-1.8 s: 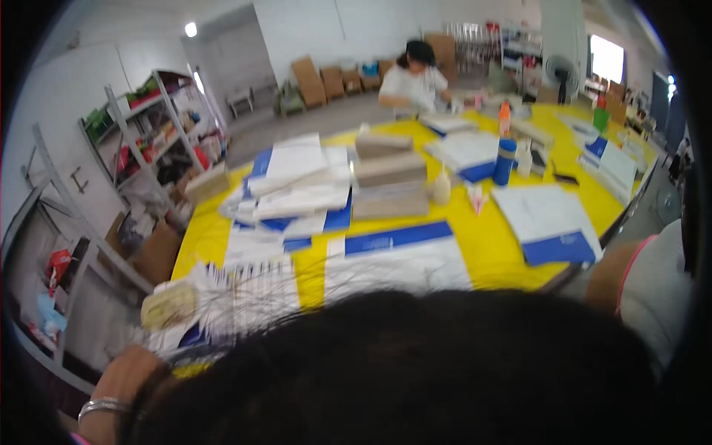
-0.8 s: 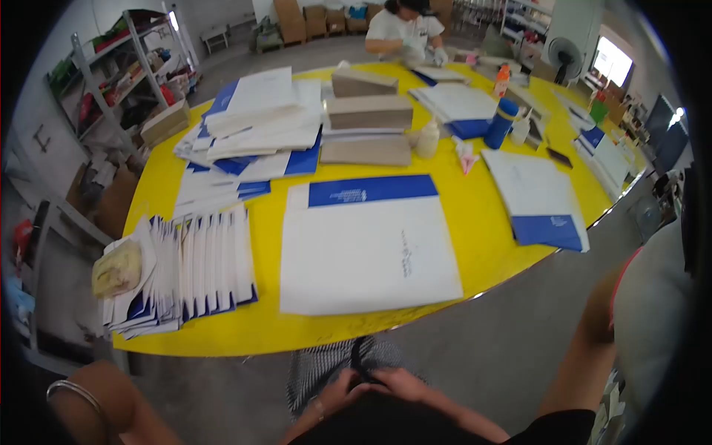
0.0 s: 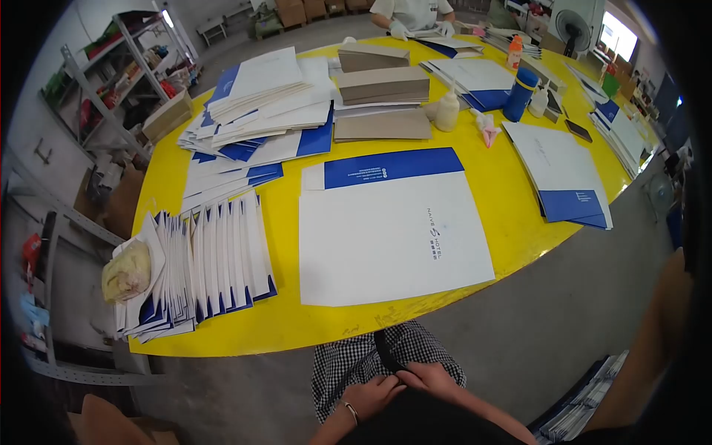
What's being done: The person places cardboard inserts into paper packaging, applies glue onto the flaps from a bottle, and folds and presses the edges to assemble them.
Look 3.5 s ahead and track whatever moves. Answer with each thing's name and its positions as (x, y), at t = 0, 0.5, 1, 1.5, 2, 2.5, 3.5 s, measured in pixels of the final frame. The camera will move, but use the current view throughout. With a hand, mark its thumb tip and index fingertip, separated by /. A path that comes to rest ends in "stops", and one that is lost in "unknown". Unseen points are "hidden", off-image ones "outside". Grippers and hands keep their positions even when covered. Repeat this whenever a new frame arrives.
left hand: (403, 390)/(393, 384) (392, 388)/(393, 382) (393, 389)/(394, 383) (394, 390)/(393, 377) (393, 398)/(396, 367) (308, 434)/(303, 425) (316, 264)/(302, 252)
right hand: (397, 376)/(407, 377) (396, 372)/(403, 373) (398, 371)/(411, 373) (395, 375)/(410, 373) (416, 353)/(421, 361) (506, 389)/(499, 393) (477, 233)/(488, 223)

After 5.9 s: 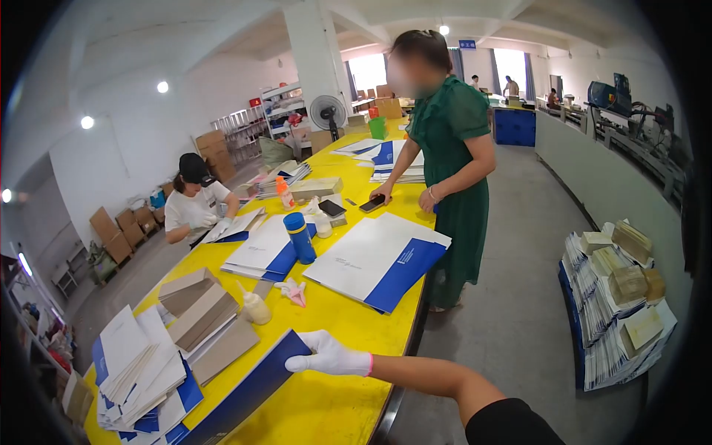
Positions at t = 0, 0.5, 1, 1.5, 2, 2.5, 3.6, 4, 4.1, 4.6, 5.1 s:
white and blue paper bag: hidden hidden (268, 412) (275, 427) (289, 402) (286, 398) (232, 370) (280, 424) (272, 421) (264, 415) (264, 393)

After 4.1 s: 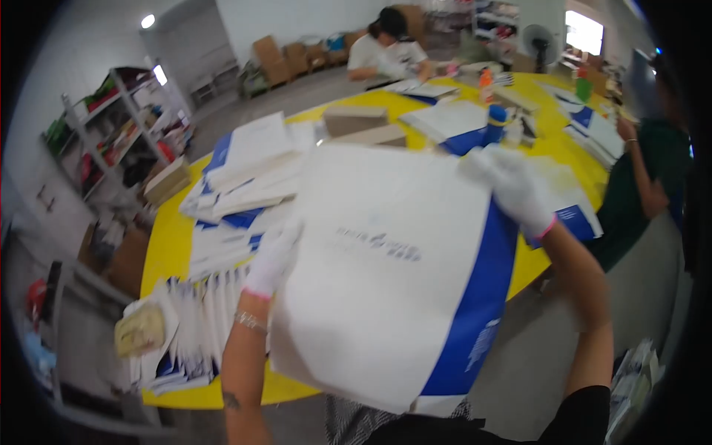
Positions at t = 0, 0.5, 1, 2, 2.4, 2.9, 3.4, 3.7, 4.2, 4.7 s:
white and blue paper bag: (389, 273) (385, 263) (404, 239) (375, 261) (441, 203) (350, 210) (423, 271) (362, 271) (389, 278) (383, 285)
left hand: (299, 218)/(307, 221) (318, 216)/(299, 220) (290, 310)/(267, 278) (289, 324)/(277, 297) (355, 240)/(338, 192) (322, 172)/(311, 170) (290, 211)/(292, 187) (256, 239)/(256, 217) (293, 276)/(290, 265) (317, 247)/(315, 254)
right hand: (472, 160)/(470, 166) (450, 157)/(464, 165) (492, 189)/(497, 191) (501, 244)/(485, 228) (436, 152)/(443, 125) (381, 144)/(360, 79) (295, 166)/(281, 133) (439, 212)/(455, 159) (439, 236)/(440, 225) (411, 241)/(417, 230)

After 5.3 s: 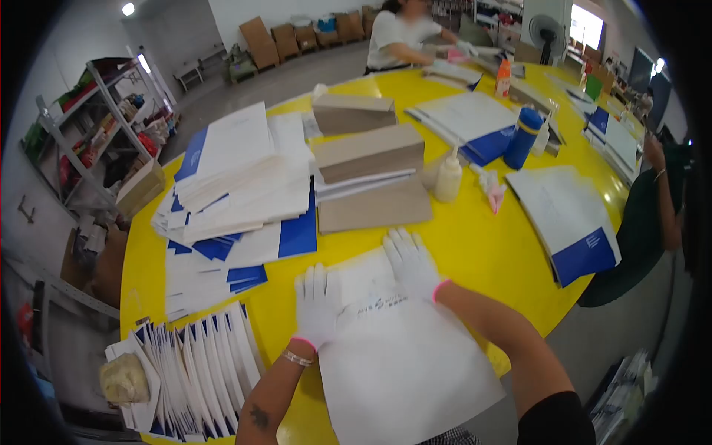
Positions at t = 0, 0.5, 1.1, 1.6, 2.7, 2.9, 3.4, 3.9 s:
white and blue paper bag: (400, 350) (385, 350) (393, 352) (395, 345) (389, 343) (390, 342) (394, 343) (396, 346)
left hand: (351, 307)/(333, 273) (368, 342)/(351, 308) (343, 423)/(344, 407) (349, 422)/(351, 401) (328, 408)/(324, 401) (321, 408)/(313, 403) (389, 394)/(387, 391) (434, 387)/(443, 364)
right hand: (386, 276)/(390, 241) (415, 376)/(427, 333) (479, 372)/(467, 359) (471, 371)/(465, 361) (489, 346)/(483, 344) (487, 341)/(480, 340) (478, 341)/(476, 341) (448, 376)/(451, 349)

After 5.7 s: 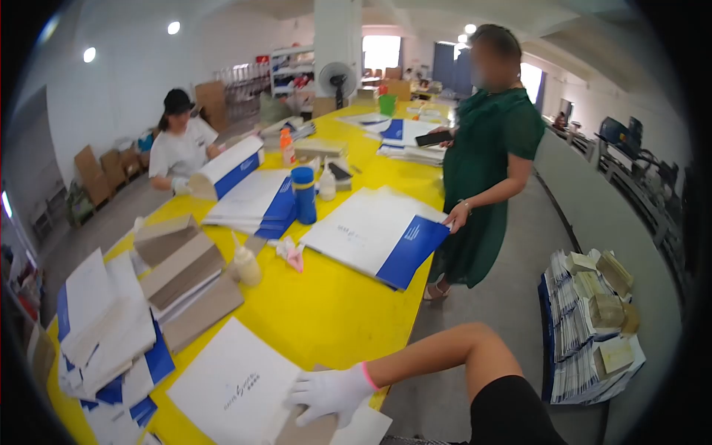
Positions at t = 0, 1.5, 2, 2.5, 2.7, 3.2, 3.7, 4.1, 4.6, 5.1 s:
white and blue paper bag: hidden (259, 416) (259, 416) (262, 414) (264, 412) (269, 407) (260, 405) (247, 403) (227, 381) (246, 415)
brown cardboard insert: hidden outside outside (310, 442) (313, 431) (322, 431) (314, 441) (307, 435) (308, 438) (309, 441)
translucent glue bottle: (246, 265) (246, 265) (246, 265) (246, 265) (246, 265) (246, 265) (246, 265) (246, 265) (234, 261) (241, 405)

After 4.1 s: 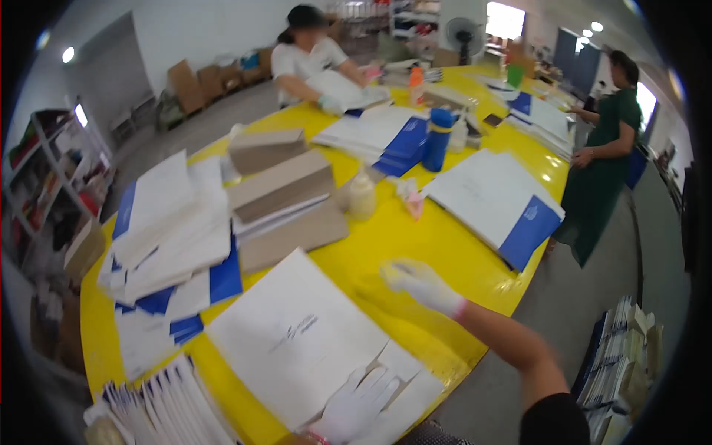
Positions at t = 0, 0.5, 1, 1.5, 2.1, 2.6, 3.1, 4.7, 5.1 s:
white and blue paper bag: (315, 350) (303, 323) (306, 362) (309, 364) (315, 356) (321, 358) (318, 365) (320, 360) (314, 363)
translucent glue bottle: (362, 194) (349, 189) (317, 361) (307, 348) (408, 283) (461, 329) (458, 365) (424, 248) (411, 267)
left hand: (385, 413)/(393, 382) (386, 409)/(390, 381) (384, 407)/(390, 382) (387, 410)/(391, 390) (389, 409)/(391, 381) (386, 405)/(392, 380) (381, 400)/(389, 382) (381, 398)/(392, 380) (376, 402)/(382, 385)
right hand: (386, 276)/(379, 278) (362, 178)/(351, 178) (312, 386)/(308, 344) (297, 372)/(299, 333) (396, 296)/(403, 267) (458, 336)/(459, 302) (447, 387)/(454, 342) (420, 246)/(405, 246) (400, 369)/(392, 365)

